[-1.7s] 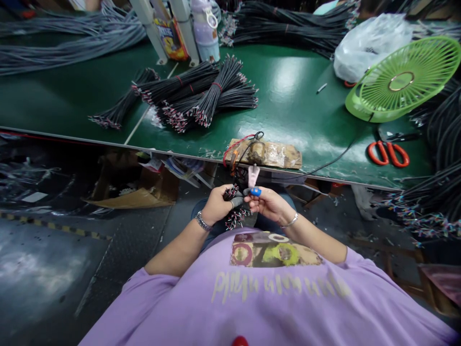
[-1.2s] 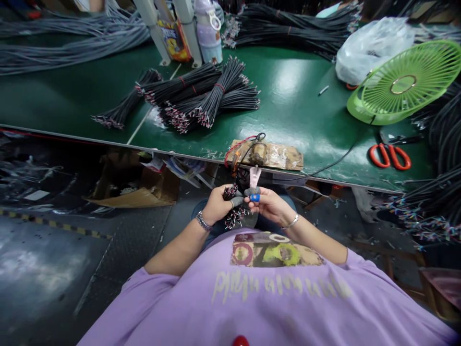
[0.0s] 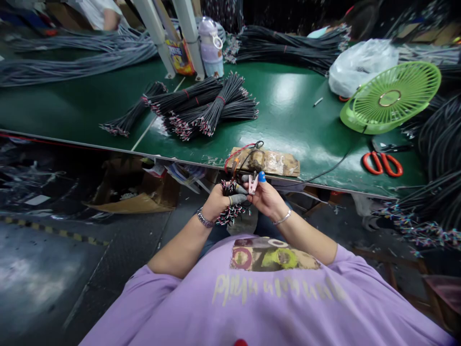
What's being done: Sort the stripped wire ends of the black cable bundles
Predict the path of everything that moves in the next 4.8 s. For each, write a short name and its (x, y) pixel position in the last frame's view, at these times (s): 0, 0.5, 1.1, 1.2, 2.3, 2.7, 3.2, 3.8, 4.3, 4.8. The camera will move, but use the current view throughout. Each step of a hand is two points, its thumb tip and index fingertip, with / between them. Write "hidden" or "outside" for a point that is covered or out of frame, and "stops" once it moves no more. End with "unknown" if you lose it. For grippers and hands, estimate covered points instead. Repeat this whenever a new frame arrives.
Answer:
black cable bundle with stripped ends: (230, 203) (232, 204) (232, 208) (233, 209) (233, 211) (233, 212) (232, 213) (228, 206) (232, 202) (233, 208)
left hand: (249, 198)/(245, 194) (251, 202)/(246, 198) (247, 207)/(243, 205) (249, 210)/(248, 200) (247, 206)/(241, 205) (247, 206)/(241, 204) (247, 205)/(242, 205) (243, 200)/(242, 199) (250, 197)/(246, 199) (247, 202)/(242, 205)
right hand: (261, 170)/(248, 180) (264, 174)/(250, 181) (245, 202)/(245, 199) (241, 204)/(241, 198) (253, 203)/(249, 199) (256, 200)/(252, 200) (252, 204)/(251, 200) (259, 176)/(251, 185) (260, 170)/(250, 180) (257, 186)/(252, 196)

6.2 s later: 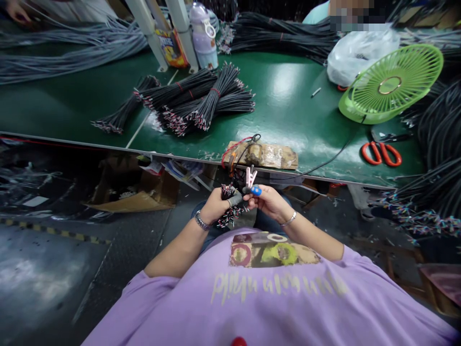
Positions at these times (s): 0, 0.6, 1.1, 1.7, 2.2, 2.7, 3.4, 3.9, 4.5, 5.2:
black cable bundle with stripped ends: (230, 205) (228, 205) (229, 205) (229, 206) (228, 205) (228, 205) (231, 206) (225, 203) (226, 195) (228, 195)
left hand: (245, 199)/(238, 202) (245, 198)/(239, 203) (244, 198)/(240, 202) (245, 200)/(240, 202) (244, 198)/(241, 198) (244, 198)/(241, 195) (244, 200)/(242, 196) (241, 198)/(241, 194) (243, 190)/(241, 188) (245, 191)/(241, 192)
right hand: (254, 190)/(249, 192) (252, 192)/(250, 193) (253, 192)/(250, 193) (252, 193)/(250, 194) (250, 197)/(249, 194) (253, 191)/(251, 193) (250, 194)/(251, 195) (255, 175)/(251, 184) (257, 162)/(246, 173) (257, 161)/(247, 173)

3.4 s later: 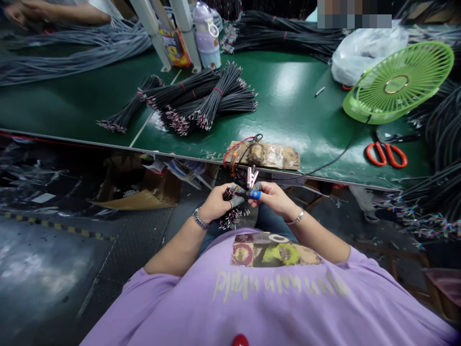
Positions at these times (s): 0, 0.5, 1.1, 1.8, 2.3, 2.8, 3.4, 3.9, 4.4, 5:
black cable bundle with stripped ends: (232, 206) (226, 202) (228, 195) (229, 195) (229, 202) (230, 205) stops
left hand: (245, 200)/(244, 196) (242, 197)/(242, 194) (244, 190)/(242, 188) (246, 191)/(242, 192) (246, 198)/(241, 198) stops
right hand: (251, 194)/(252, 195) (257, 175)/(252, 184) (259, 162)/(248, 173) (259, 161)/(248, 173) (259, 182)/(254, 194) (252, 195)/(255, 202) (248, 199)/(248, 197) (256, 191)/(253, 193) (255, 194)/(253, 193) (252, 197)/(251, 194)

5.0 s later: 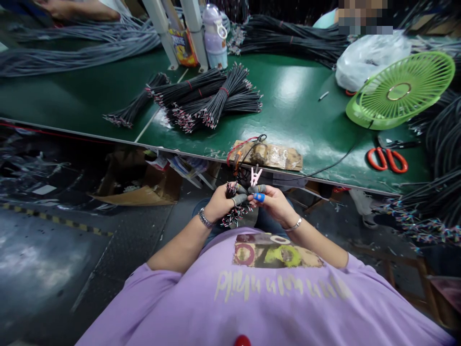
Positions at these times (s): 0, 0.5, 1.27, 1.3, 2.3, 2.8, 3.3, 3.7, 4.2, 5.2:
black cable bundle with stripped ends: (234, 204) (233, 207) (231, 205) (231, 205) (233, 196) (232, 199) (231, 200) (229, 195) (199, 193) (205, 200)
left hand: (249, 198)/(246, 195) (247, 206)/(246, 203) (247, 200)/(244, 199) (247, 200)/(245, 199) (250, 189)/(247, 188) (248, 195)/(245, 193) (251, 199)/(252, 202) (242, 190)/(242, 188) (185, 172)/(185, 184) (219, 196)/(224, 192)
right hand: (255, 196)/(253, 193) (251, 193)/(255, 199) (255, 198)/(253, 200) (255, 199)/(253, 200) (262, 164)/(250, 173) (258, 179)/(250, 186) (229, 227)/(226, 219) (227, 213)/(228, 209) (241, 197)/(232, 196) (247, 196)/(245, 198)

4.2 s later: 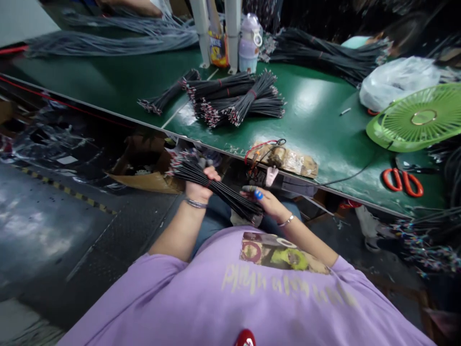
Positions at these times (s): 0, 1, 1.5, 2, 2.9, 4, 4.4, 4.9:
black cable bundle with stripped ends: (214, 185) (222, 191) (246, 198) (252, 204) stops
left hand: (204, 163)/(204, 173) (236, 189)/(240, 187) (264, 201)/(257, 203) unknown
right hand: (254, 194)/(244, 193) (258, 196)/(255, 197) (262, 198)/(260, 202) (266, 200)/(264, 196) (269, 198)/(267, 196) stops

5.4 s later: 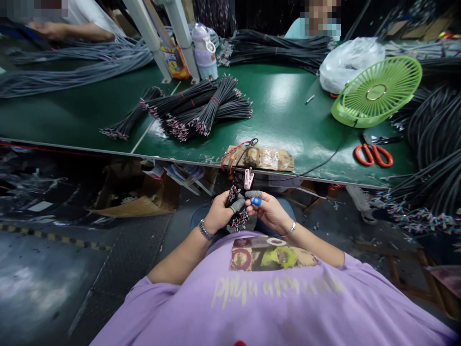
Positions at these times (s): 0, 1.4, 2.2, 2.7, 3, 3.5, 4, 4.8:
black cable bundle with stripped ends: (236, 209) (228, 192) (229, 202) (223, 194) (225, 192) (227, 194) (230, 201) (236, 208)
left hand: (245, 202)/(243, 200) (244, 190)/(241, 192) (244, 200)/(240, 201) (238, 191)/(237, 191) (241, 189)/(238, 190) (243, 192)/(240, 193) (243, 200)/(240, 200) (247, 209)/(244, 202)
right hand: (252, 200)/(249, 197) (254, 166)/(246, 176) (246, 197)/(250, 200) (255, 168)/(245, 178) (254, 165)/(246, 176) (260, 168)/(246, 178) (247, 195)/(247, 197) (242, 200)/(244, 195)

